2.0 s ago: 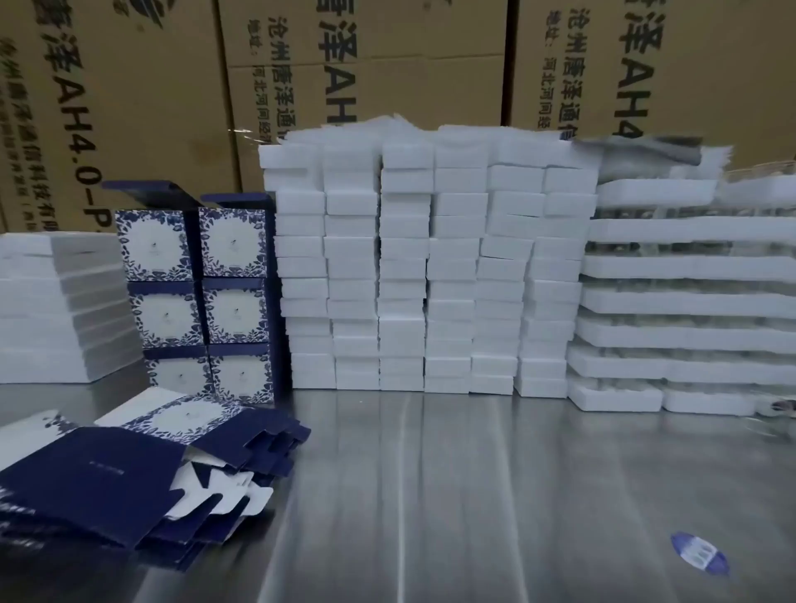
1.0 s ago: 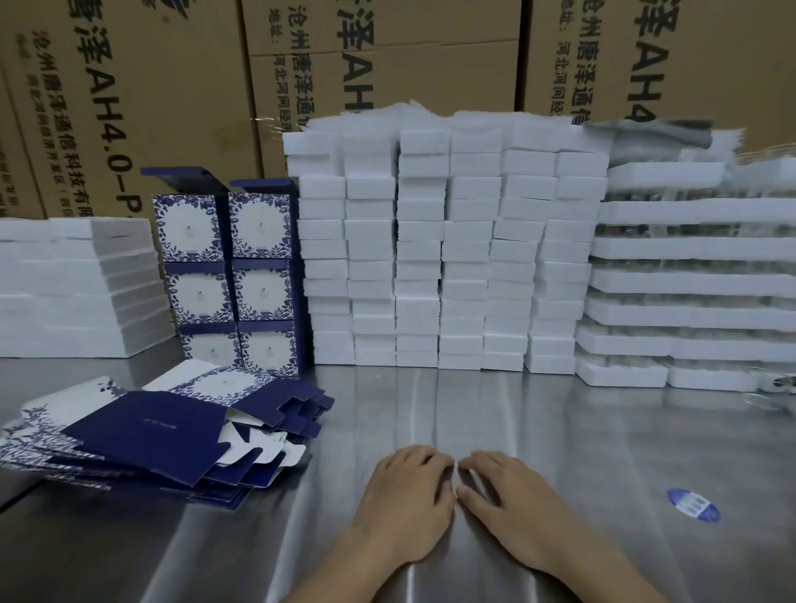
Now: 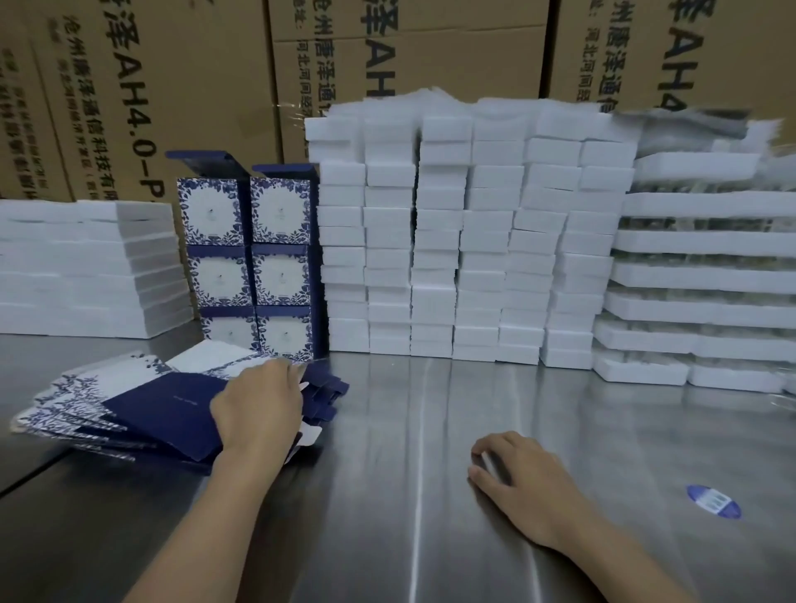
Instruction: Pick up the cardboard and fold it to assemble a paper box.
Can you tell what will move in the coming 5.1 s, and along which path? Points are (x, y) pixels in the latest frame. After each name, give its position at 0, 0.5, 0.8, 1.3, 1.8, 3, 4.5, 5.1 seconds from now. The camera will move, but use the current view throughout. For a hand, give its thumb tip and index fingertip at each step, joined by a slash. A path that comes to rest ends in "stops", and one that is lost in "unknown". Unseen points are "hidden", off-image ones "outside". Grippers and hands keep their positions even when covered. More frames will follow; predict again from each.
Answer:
navy and white floral paper box: (209, 395) (269, 389) (299, 415) (309, 424) (299, 430) (460, 401) (499, 389) (465, 376)
left hand: (283, 362)/(282, 379) (353, 344)/(366, 335) (423, 417)/(414, 405) (284, 421)/(208, 399) (253, 431)/(180, 384) (382, 359)/(399, 360) (376, 382)/(370, 381) (387, 365)/(400, 371)
right hand: (471, 464)/(475, 455) (475, 465)/(473, 457) (475, 469)/(472, 461) (474, 471)/(472, 465) (475, 471)/(472, 462) (549, 403)/(550, 377) (558, 380)/(540, 382) (550, 381)/(519, 403)

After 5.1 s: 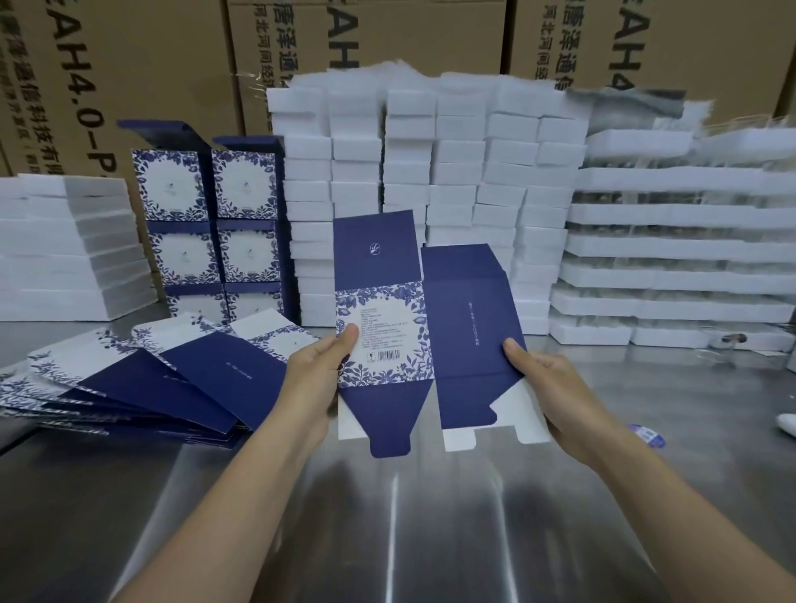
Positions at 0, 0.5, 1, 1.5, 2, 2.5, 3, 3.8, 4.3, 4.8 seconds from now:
navy and white floral paper box: (430, 336) (437, 350) (433, 368) (427, 376) (435, 349) (426, 379) (429, 325) (423, 327) (436, 332) (430, 348)
left hand: (358, 329)/(371, 335) (374, 339)/(386, 363) (352, 325)/(377, 347) (334, 316)/(365, 347) (351, 324)/(378, 357) (337, 323)/(363, 347) (339, 325)/(369, 342) (347, 311)/(372, 314) (376, 310)/(388, 330) (357, 311)/(381, 321)
right hand: (506, 337)/(479, 359) (516, 331)/(484, 349) (510, 330)/(482, 351) (501, 333)/(475, 350) (514, 327)/(484, 345) (497, 341)/(475, 357) (506, 332)/(480, 354) (473, 348)/(486, 315) (485, 340)/(475, 354) (498, 338)/(496, 341)

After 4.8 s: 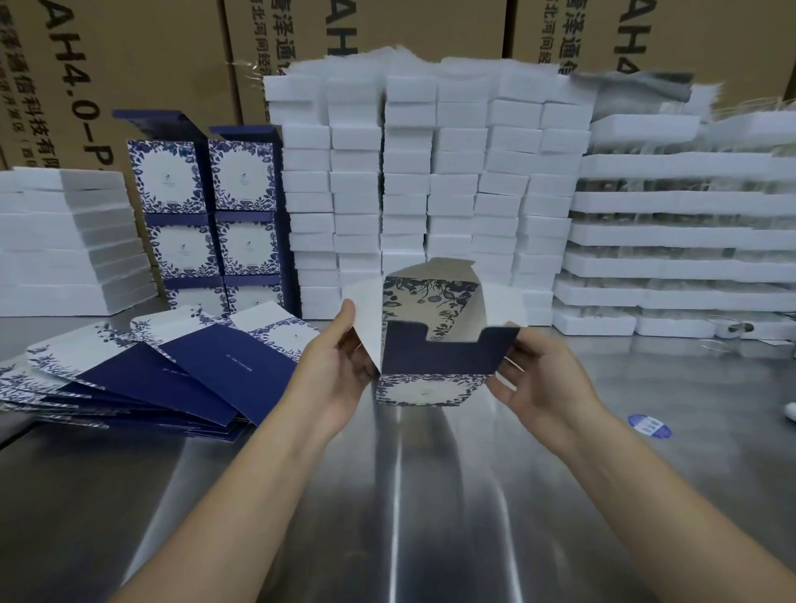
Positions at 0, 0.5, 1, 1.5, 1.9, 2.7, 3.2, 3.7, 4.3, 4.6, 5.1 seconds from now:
navy and white floral paper box: (432, 338) (424, 332) (441, 341) (435, 311) (463, 294) (440, 268) (440, 262) (421, 261) (420, 298) (424, 290) (445, 288)
left hand: (357, 301)/(381, 311) (344, 338)/(360, 285) (408, 344)/(389, 294) (393, 325)/(365, 272) (431, 334)/(371, 264) (426, 334)/(429, 364) (410, 333)/(403, 366) (423, 349)/(433, 377) (399, 342)/(403, 390) (411, 345)/(392, 391) (413, 326)/(394, 378)
right hand: (501, 327)/(498, 330) (508, 365)/(472, 320) (489, 341)/(495, 306) (459, 341)/(442, 379) (483, 336)/(466, 364) (487, 329)/(488, 359) (485, 336)/(485, 362) (468, 343)/(471, 369) (486, 313)/(511, 349) (493, 311)/(470, 324) (487, 330)/(494, 372)

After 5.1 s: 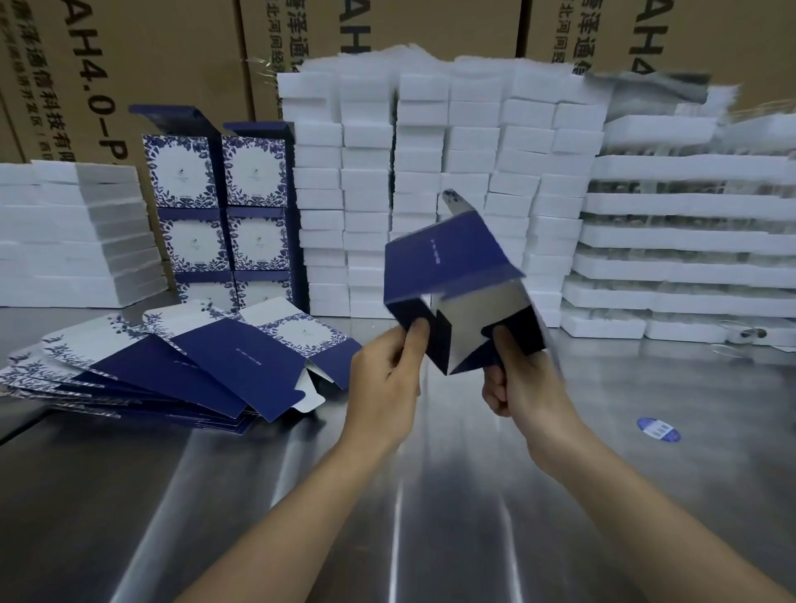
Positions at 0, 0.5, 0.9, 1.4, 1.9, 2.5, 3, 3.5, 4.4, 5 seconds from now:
navy and white floral paper box: (456, 286) (492, 276) (473, 279) (451, 283) (456, 280) (446, 337) (446, 345) (418, 304) (441, 278) (437, 281)
left hand: (424, 323)/(403, 374) (449, 350)/(448, 383) (451, 364)/(450, 396) (417, 357)/(417, 378) (418, 357)/(420, 371) (395, 306)/(416, 293) (404, 330)/(407, 348) (399, 350)/(394, 358) (417, 344)/(419, 370) (412, 347)/(409, 375)
right hand: (497, 329)/(503, 371) (466, 349)/(468, 384) (459, 368)/(458, 397) (481, 354)/(479, 375) (488, 347)/(487, 370) (497, 340)/(506, 384) (488, 332)/(504, 354) (450, 343)/(515, 301) (473, 355)/(461, 374) (466, 349)/(459, 373)

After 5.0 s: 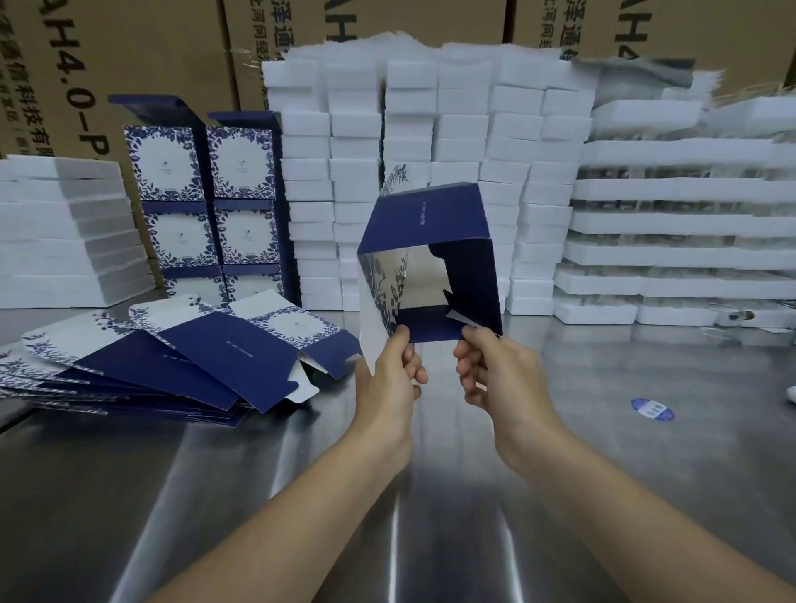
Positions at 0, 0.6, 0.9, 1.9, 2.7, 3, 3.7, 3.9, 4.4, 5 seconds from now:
navy and white floral paper box: (430, 264) (440, 274) (440, 275) (456, 348) (430, 303) (431, 334) (441, 319) (446, 313) (421, 312) (449, 293)
left hand: (406, 332)/(404, 359) (429, 333)/(441, 376) (398, 330)/(406, 360) (366, 295)/(379, 285) (387, 359)/(391, 275) (409, 327)/(373, 287) (412, 357)/(404, 289) (415, 366)/(409, 291) (406, 327)/(378, 300) (428, 323)/(380, 295)
right hand: (461, 331)/(454, 355) (436, 341)/(434, 375) (446, 334)/(452, 365) (524, 314)/(510, 298) (460, 369)/(476, 282) (460, 340)/(491, 291) (452, 375)/(472, 295) (447, 365)/(470, 304) (440, 345)/(452, 362) (453, 335)/(442, 361)

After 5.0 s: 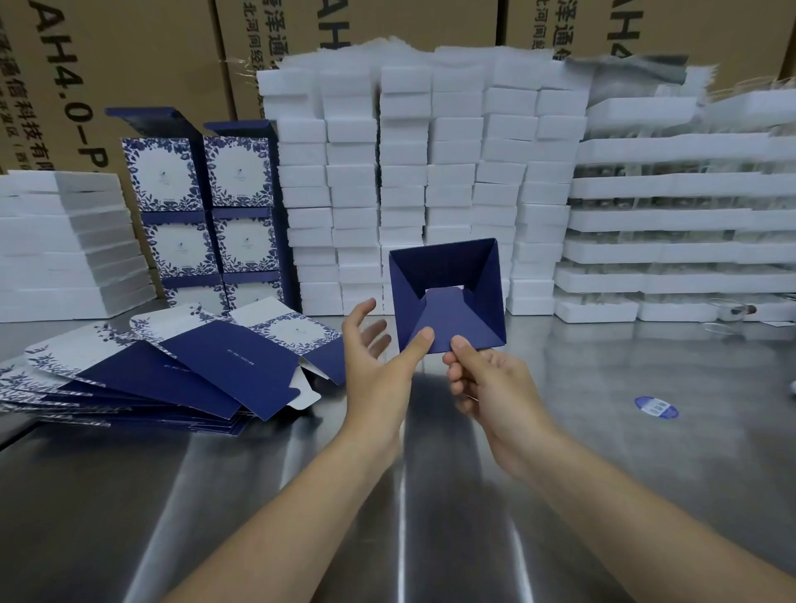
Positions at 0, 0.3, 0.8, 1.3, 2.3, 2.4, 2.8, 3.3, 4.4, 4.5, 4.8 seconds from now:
navy and white floral paper box: (448, 296) (456, 285) (452, 286) (446, 283) (446, 289) (440, 289) (446, 296) (434, 340) (440, 368) (438, 363) (440, 347)
left hand: (427, 327)/(379, 299) (448, 337)/(460, 360) (431, 338)/(436, 368) (438, 348)/(447, 377) (408, 352)/(409, 366) (412, 349)/(410, 367) (417, 350)/(416, 367) (411, 344)/(409, 330) (416, 342)/(399, 310) (418, 336)/(389, 301) (422, 345)/(406, 306)
right hand: (453, 338)/(442, 364) (453, 337)/(442, 371) (455, 339)/(443, 365) (459, 347)/(445, 368) (470, 348)/(463, 367) (471, 351)/(463, 368) (457, 338)/(472, 327) (468, 344)/(469, 336) (464, 345)/(475, 315) (462, 344)/(479, 305) (459, 350)/(478, 299)

